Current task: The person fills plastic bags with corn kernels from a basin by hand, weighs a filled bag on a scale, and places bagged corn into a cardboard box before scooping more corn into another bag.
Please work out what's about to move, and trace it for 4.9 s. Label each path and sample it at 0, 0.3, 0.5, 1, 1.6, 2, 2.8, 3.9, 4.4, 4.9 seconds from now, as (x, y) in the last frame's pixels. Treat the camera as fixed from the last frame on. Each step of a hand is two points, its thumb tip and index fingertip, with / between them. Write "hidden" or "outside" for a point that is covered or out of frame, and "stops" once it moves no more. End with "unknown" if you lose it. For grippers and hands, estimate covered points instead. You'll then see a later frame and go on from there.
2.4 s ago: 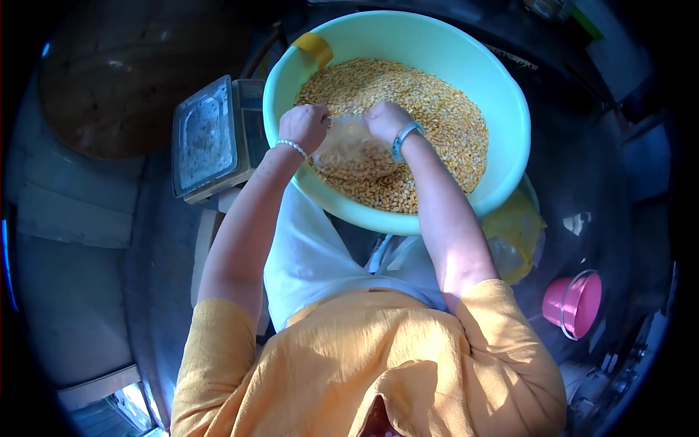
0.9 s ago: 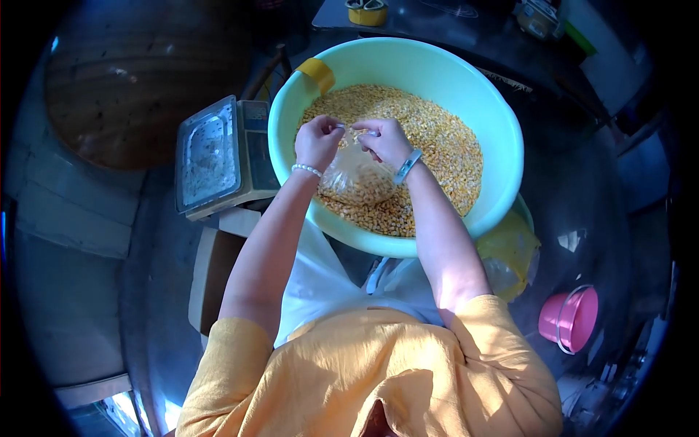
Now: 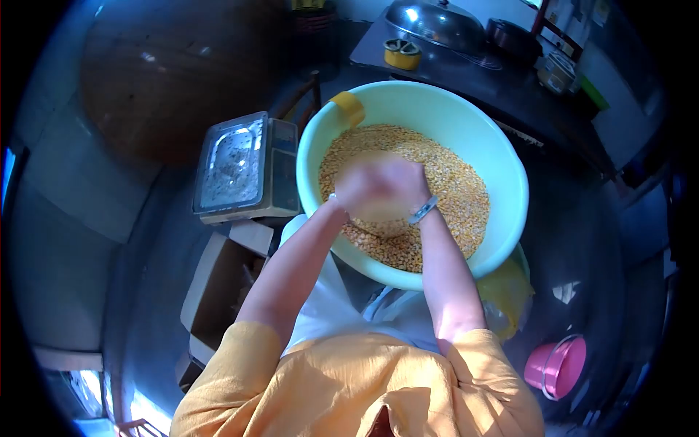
tied plastic bag of corn kernels: (381, 213) (378, 214) (375, 217) (333, 189) (206, 286) (231, 298) (241, 276) (232, 322) (234, 305) (242, 295)
left hand: (390, 186)/(391, 173) (388, 188)/(388, 186) (392, 182)/(391, 184) (333, 149)/(337, 159) (190, 259)/(195, 263) (216, 282)/(220, 283) (228, 266)/(232, 269) (226, 321)/(229, 322) (219, 299)/(223, 301) (228, 293)/(232, 295)
right hand: (384, 176)/(383, 171) (383, 171)/(380, 172) (388, 166)/(384, 168) (425, 149)/(413, 150) (408, 155)/(400, 155) (404, 161)/(396, 160) (392, 169)/(384, 167) (397, 182)/(391, 180) (393, 187)/(389, 185) (389, 188)/(385, 187)

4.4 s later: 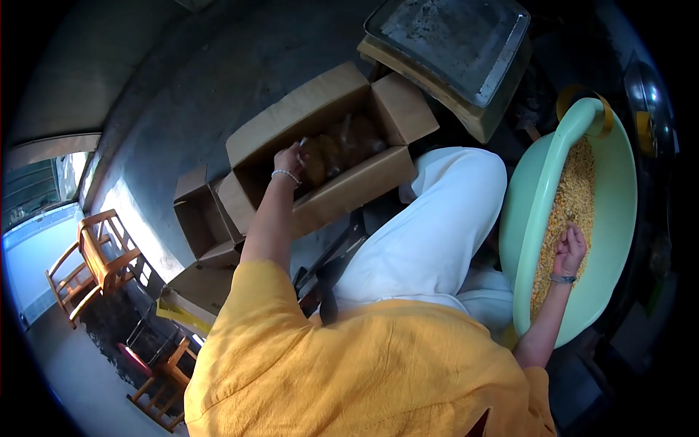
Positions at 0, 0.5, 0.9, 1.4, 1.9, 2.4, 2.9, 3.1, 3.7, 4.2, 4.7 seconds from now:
tied plastic bag of corn kernels: (311, 163) (327, 154) (328, 154) (327, 155) (322, 151) stops
left hand: (296, 144)/(299, 148) (311, 141)/(313, 144) (311, 139)/(315, 143) (318, 143)/(321, 149) (327, 167)/(323, 169) (329, 163)/(326, 163) (325, 169)/(325, 165) (310, 155)/(307, 156) (335, 174)/(332, 173) (332, 164)/(328, 164) (346, 166)/(334, 174)

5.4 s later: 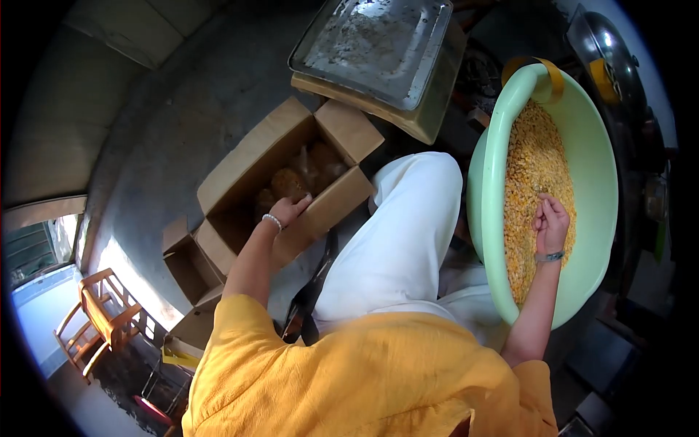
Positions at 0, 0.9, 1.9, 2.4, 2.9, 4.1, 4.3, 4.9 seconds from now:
left hand: (310, 198)/(303, 201) (320, 201)/(311, 204) (478, 205)/(488, 196) (527, 256)/(525, 234) (526, 249)/(525, 236) (524, 253)/(517, 235) stops
right hand: (545, 201)/(540, 195) (514, 213)/(510, 209) (514, 228)/(509, 221) (538, 220)/(535, 212) (569, 213)/(569, 209) (559, 280)/(562, 261) (580, 320)/(582, 313) (485, 335)/(484, 334)

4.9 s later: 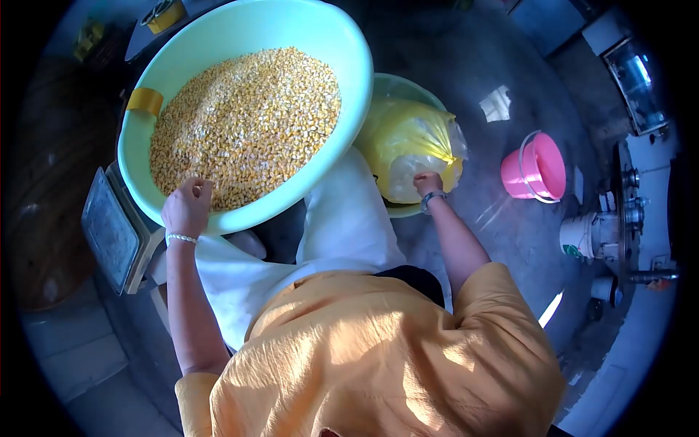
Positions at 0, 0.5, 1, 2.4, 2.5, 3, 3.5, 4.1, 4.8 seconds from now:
clear open plastic bag: (413, 175) (414, 176) (416, 176) (152, 136) (155, 122) (179, 101) (168, 90) (185, 124) (172, 119)
left hand: (207, 185)/(203, 188) (206, 185)/(203, 187) (204, 185)/(202, 187) (196, 128)/(198, 129) (189, 120)/(190, 119) (205, 136)/(206, 137) (189, 135)/(189, 134) (173, 127)/(169, 126) (199, 119)/(202, 126)
right hand: (411, 182)/(413, 181) (404, 193)/(408, 188) (428, 161)/(423, 156) (181, 85)/(170, 82) (182, 80)/(173, 78) (213, 60)/(207, 57) (201, 77)/(188, 52) (191, 104)/(195, 108) (197, 99)/(201, 96)

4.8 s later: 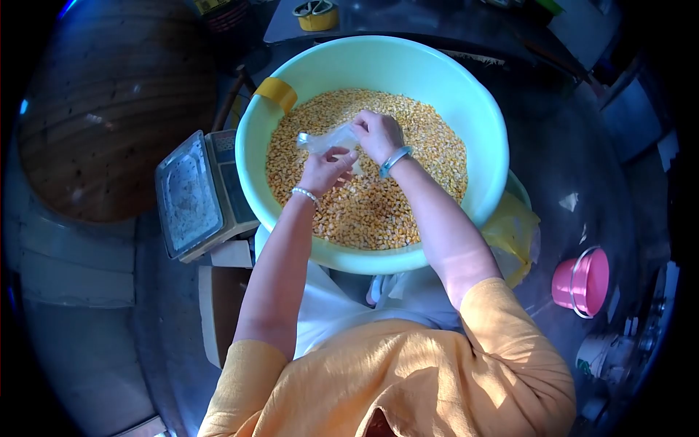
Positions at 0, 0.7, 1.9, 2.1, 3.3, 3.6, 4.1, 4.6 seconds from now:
clear open plastic bag: (333, 143) (339, 146) (349, 180) (340, 178) (318, 173) (316, 163) (332, 175) (329, 166)
left hand: (350, 151)/(345, 155) (324, 145)/(324, 142) (317, 156)/(317, 158) (300, 159)/(302, 156) (295, 196)/(295, 190) (323, 187)/(325, 184) (332, 193)/(331, 186) (294, 172)/(286, 150)
right hand: (353, 129)/(356, 127) (344, 144)/(343, 137) (359, 149)/(355, 143) (364, 147)/(357, 138) (346, 179)/(340, 171) (351, 166)/(339, 165) (352, 161)/(334, 156) (351, 137)/(342, 130)

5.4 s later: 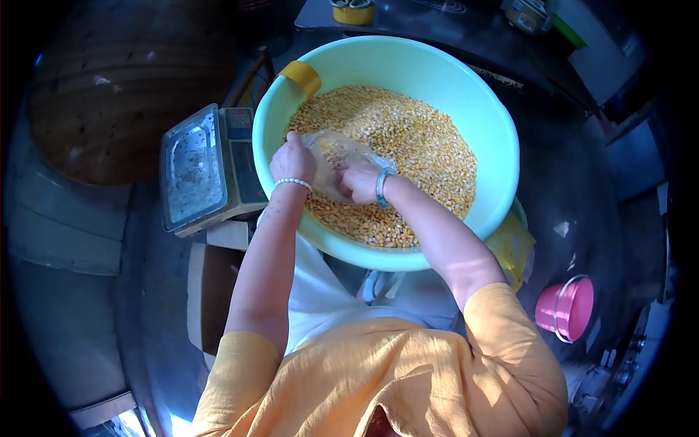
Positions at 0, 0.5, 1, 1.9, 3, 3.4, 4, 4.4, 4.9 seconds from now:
clear open plastic bag: (340, 162) (339, 168) (348, 165) (353, 168) (352, 163) (352, 169) (349, 172) stops
left hand: (302, 147)/(296, 143) (324, 184)/(320, 180) (319, 157)/(302, 140) (321, 162)/(311, 161) (310, 158)/(308, 155) (315, 162)/(312, 150) (309, 165)/(306, 159) (314, 167)/(307, 167) (310, 158)/(303, 160)
right hand: (354, 191)/(348, 193) (363, 162)/(354, 163) (410, 141)/(406, 133) (400, 141)/(406, 148) (328, 206)/(320, 200) (394, 132)/(389, 130) (394, 160)/(398, 161) (397, 158)/(402, 160) (384, 127)/(386, 136)

